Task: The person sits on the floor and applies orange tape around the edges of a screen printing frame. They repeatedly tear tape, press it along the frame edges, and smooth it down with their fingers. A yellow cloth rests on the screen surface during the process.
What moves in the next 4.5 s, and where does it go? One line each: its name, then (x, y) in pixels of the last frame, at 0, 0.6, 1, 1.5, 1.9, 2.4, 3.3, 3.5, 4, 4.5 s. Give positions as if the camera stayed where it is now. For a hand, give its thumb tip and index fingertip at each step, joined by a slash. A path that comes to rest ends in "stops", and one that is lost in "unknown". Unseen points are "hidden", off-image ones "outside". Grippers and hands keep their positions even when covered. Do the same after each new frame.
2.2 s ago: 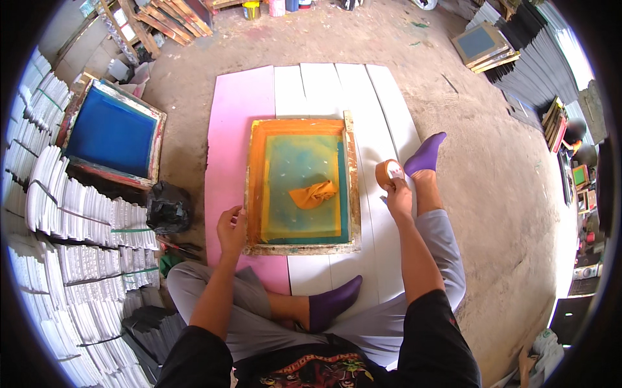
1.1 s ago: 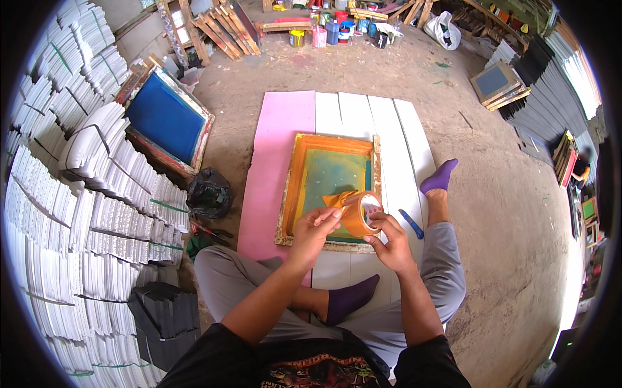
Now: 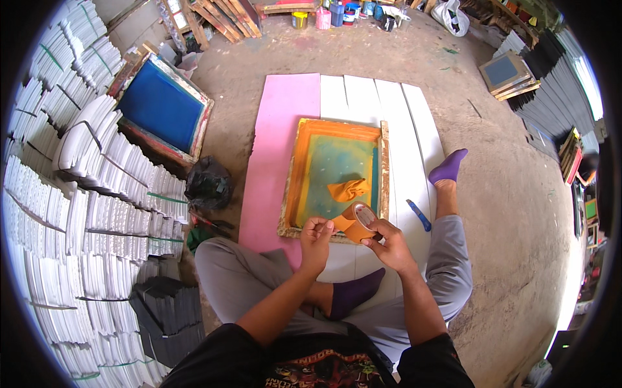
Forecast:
orange tape roll: (358, 222) (349, 250) (350, 253) (339, 245) (304, 204) (303, 211) (306, 213) (308, 212) (314, 216) (333, 221)
left hand: (331, 223)/(328, 222) (328, 244)/(326, 239) (323, 242)/(322, 243) (317, 232)/(317, 234) (291, 197)/(290, 198) (291, 210)/(292, 209) (296, 213)/(296, 213) (297, 212)/(297, 212) (301, 211)/(302, 213) (301, 205)/(303, 207)
right hand: (363, 243)/(368, 229) (351, 266)/(356, 247) (353, 266)/(356, 244) (340, 259)/(346, 235) (325, 195)/(332, 168) (308, 132)/(315, 120) (313, 126)/(318, 127) (313, 127)/(318, 126) (318, 129)/(324, 128) (330, 235)/(336, 208)

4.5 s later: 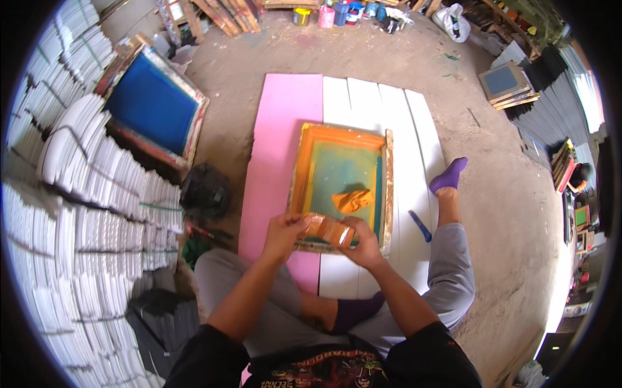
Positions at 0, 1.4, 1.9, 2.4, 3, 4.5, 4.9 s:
orange tape roll: (339, 234) (406, 261) (406, 258) (402, 254) (400, 253) (410, 253) (410, 253)
left hand: (307, 217)/(309, 220) (289, 245)/(287, 247) (291, 246)/(288, 247) (291, 245)/(287, 246) stops
right hand: (335, 248)/(343, 221) (397, 271)/(403, 251) (400, 269)/(403, 252) (397, 265)/(400, 250) (394, 263)/(397, 249) (379, 260)/(389, 241) (415, 226)/(419, 221)

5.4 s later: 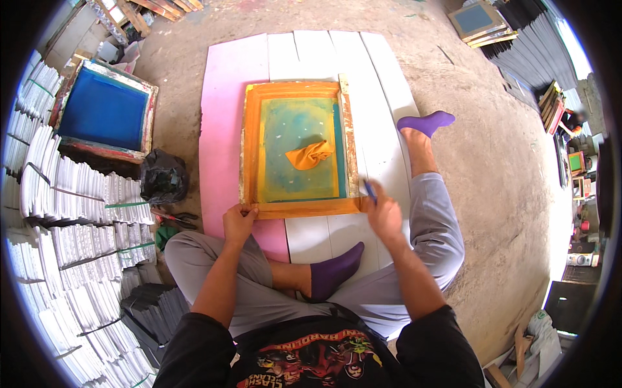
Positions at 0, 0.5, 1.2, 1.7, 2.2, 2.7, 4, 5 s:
orange tape roll: (384, 205) (384, 205) (384, 205) (385, 203) (382, 207) (390, 141) stops
blue utility knife: (371, 192) (359, 209) (356, 213) (379, 198) (392, 201) (393, 148) (397, 178) (397, 178)
strip of orange tape: (306, 209) (307, 208) (306, 208) (309, 205) (304, 207) (303, 209) (300, 196) (300, 190)
left hand: (257, 208)/(251, 210) (256, 208)/(252, 209) (256, 207)/(251, 209) (257, 206)/(252, 208) (256, 207)/(251, 209) (254, 210)/(250, 213) (251, 199)/(247, 199) (249, 191)/(247, 189)
right hand: (374, 197)/(376, 180) (361, 220)/(362, 200) (357, 230)/(360, 208) (373, 208)/(384, 190) (385, 208)/(390, 201) (384, 155)/(393, 149) (355, 195)/(356, 190) (357, 188)/(357, 187)

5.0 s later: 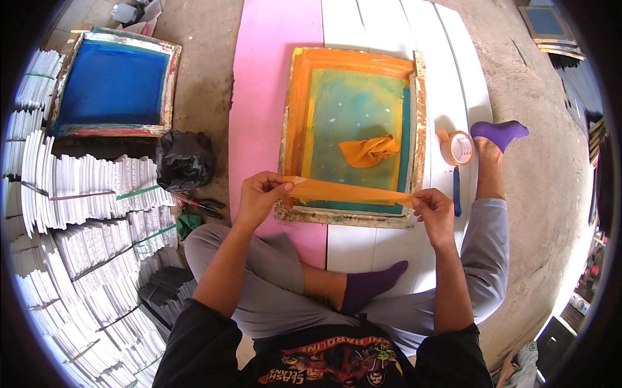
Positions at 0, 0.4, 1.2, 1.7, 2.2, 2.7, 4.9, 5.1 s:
strip of orange tape: (350, 192) (349, 192) (350, 195) (348, 223) (345, 209) stops
left hand: (288, 184)/(285, 181) (287, 182)/(283, 177) (288, 192)/(287, 187) (285, 222)/(288, 218) (286, 209)/(287, 209) (291, 209)/(292, 208) stops
right hand: (414, 199)/(414, 196) (412, 200)/(415, 188) (412, 204)/(411, 199) (411, 231)/(407, 227) (407, 222)/(401, 216) (408, 221)/(404, 215) (401, 219)/(401, 216) (401, 218)/(401, 216)

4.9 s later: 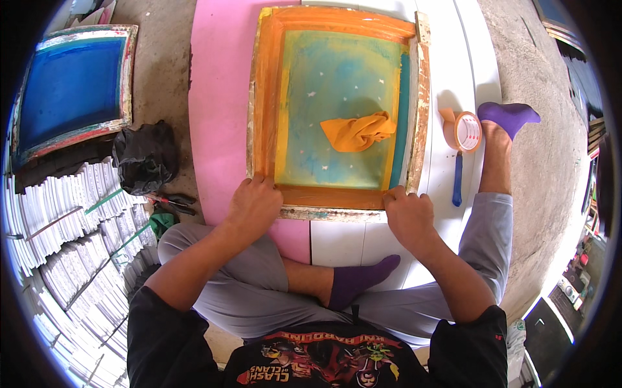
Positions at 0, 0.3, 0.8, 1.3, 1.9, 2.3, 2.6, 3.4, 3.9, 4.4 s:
strip of orange tape: (331, 198) (332, 198) (331, 199) (327, 202) (320, 214) (323, 218) (328, 218) stops
left hand: (268, 200)/(268, 199) (269, 199)/(268, 198) (269, 200)/(268, 199) (276, 197)/(275, 196) (283, 190)/(283, 190) (284, 179)/(287, 180) (285, 176)/(287, 177) (307, 184)/(301, 178) (296, 178)/(289, 176) (309, 179)/(303, 177)
right hand: (394, 207)/(394, 203) (394, 206)/(395, 203) (394, 206)/(395, 208) (401, 200)/(400, 202) (401, 195)/(401, 194) (397, 185)/(398, 184) (397, 184)/(398, 182) (382, 178)/(381, 180) (388, 183)/(387, 178) (377, 185)/(377, 185)

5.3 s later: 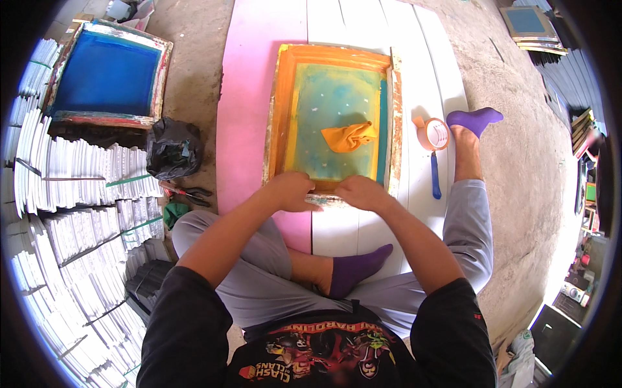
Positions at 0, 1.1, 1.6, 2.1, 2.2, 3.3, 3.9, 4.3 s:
left hand: (314, 206)/(307, 193) (268, 173)/(262, 162) (276, 174)/(275, 165) (276, 175)/(275, 166) stops
right hand: (336, 193)/(342, 194) (345, 188)/(350, 191) (284, 180)/(293, 182) (285, 178)/(293, 179) (286, 180)/(294, 180) (333, 192)/(337, 192) (325, 189)/(332, 189) (327, 183)/(332, 185)

